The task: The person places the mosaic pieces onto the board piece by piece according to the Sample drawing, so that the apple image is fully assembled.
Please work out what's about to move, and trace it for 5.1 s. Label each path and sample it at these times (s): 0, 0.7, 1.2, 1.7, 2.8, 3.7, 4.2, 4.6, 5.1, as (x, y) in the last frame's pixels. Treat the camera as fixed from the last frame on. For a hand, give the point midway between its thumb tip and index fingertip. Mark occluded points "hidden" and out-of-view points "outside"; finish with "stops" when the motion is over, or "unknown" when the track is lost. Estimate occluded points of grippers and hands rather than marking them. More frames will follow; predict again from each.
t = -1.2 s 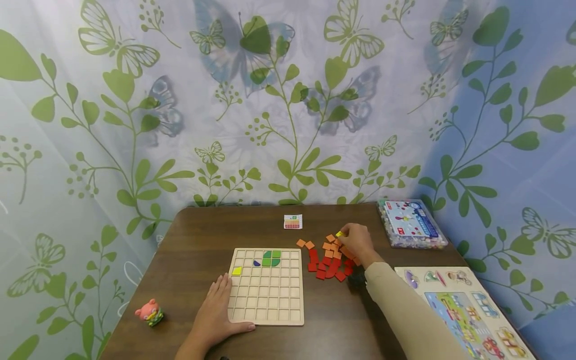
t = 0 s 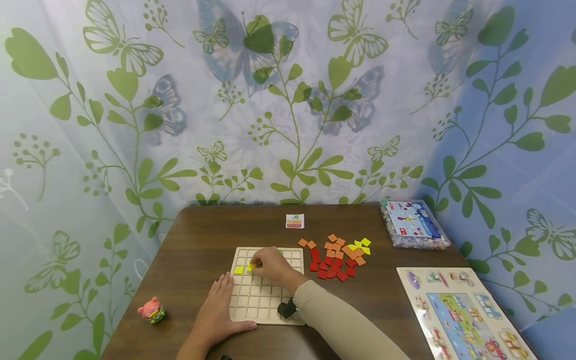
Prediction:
yellow square tile: (352, 247) (352, 247) (352, 247) (352, 247) (352, 247) (352, 247) (350, 247) (347, 242) (309, 245)
right hand: (255, 269) (251, 272) (275, 250) (320, 235) (369, 243) (361, 243) (355, 248) (352, 243) (312, 245)

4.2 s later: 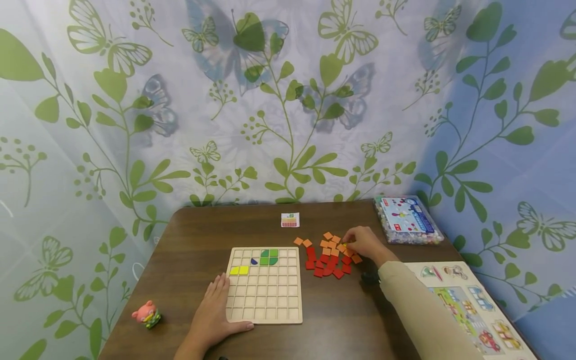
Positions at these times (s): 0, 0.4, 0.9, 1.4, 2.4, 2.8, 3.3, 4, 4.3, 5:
yellow square tile: (346, 244) (342, 239) (304, 243) (271, 260) (252, 269) stops
yellow square tile: (352, 240) (352, 240) (352, 240) (352, 240) (352, 240) (352, 240) (352, 240) (352, 240) (350, 240) (340, 236)
right hand: (350, 245) (347, 240) (307, 244) (274, 258) (257, 270) (269, 260) (311, 238) (356, 235) (355, 240) (345, 236)

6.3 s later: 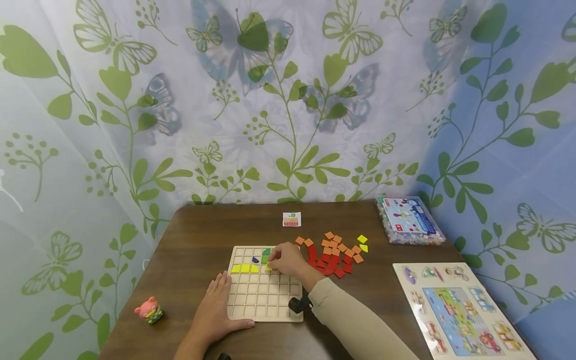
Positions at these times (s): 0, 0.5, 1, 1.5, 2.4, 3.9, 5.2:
yellow square tile: (362, 239) (362, 239) (362, 239) (362, 239) (360, 238) (304, 250) (274, 267)
right hand: (272, 265) (267, 269) (272, 262) (315, 234) (362, 239) (306, 251) (276, 270)

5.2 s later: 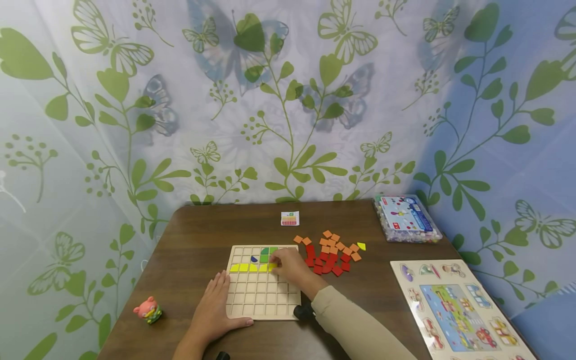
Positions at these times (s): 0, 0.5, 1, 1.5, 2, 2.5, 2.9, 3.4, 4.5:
yellow quarter-circle tile: (362, 246) (362, 246) (361, 245) (361, 245) (362, 240) (324, 243) (294, 262) (285, 267) (280, 266)
right hand: (274, 269) (303, 248) (362, 240) (368, 248) (367, 242) (331, 244) (297, 260) (286, 264) (283, 267)

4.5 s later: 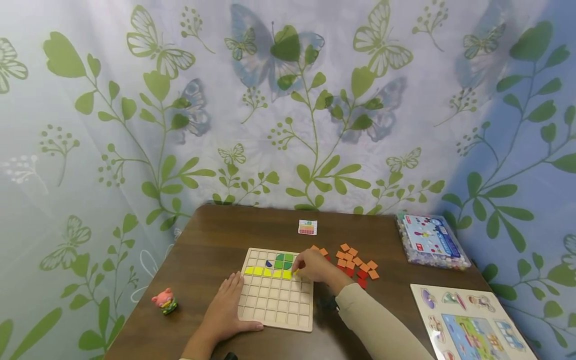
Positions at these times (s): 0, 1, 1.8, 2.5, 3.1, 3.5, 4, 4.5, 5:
orange square tile: (314, 248) (314, 248) (314, 248) (314, 248) (314, 249) (287, 265) (249, 278) stops
right hand: (299, 275) (296, 273) (342, 243) (330, 253) (316, 252) (289, 266) (253, 284) (252, 279) (323, 244)

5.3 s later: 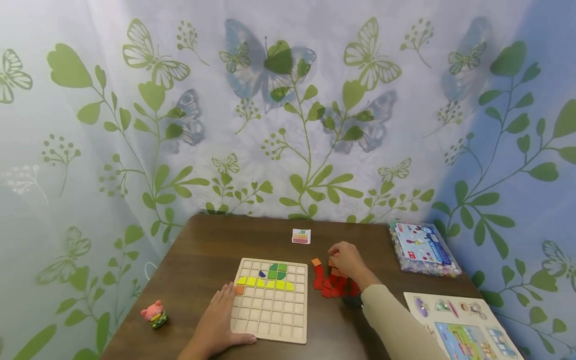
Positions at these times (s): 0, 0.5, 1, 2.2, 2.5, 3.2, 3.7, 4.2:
orange square tile: (316, 262) (313, 262) (293, 267) (250, 291) stops
orange square tile: (333, 262) (333, 262) (333, 262) (333, 262) (333, 262) (330, 261) (277, 283) (259, 292)
right hand: (334, 257) (316, 266) (295, 270) (284, 275) (331, 265) (328, 263) (280, 285) (260, 296)

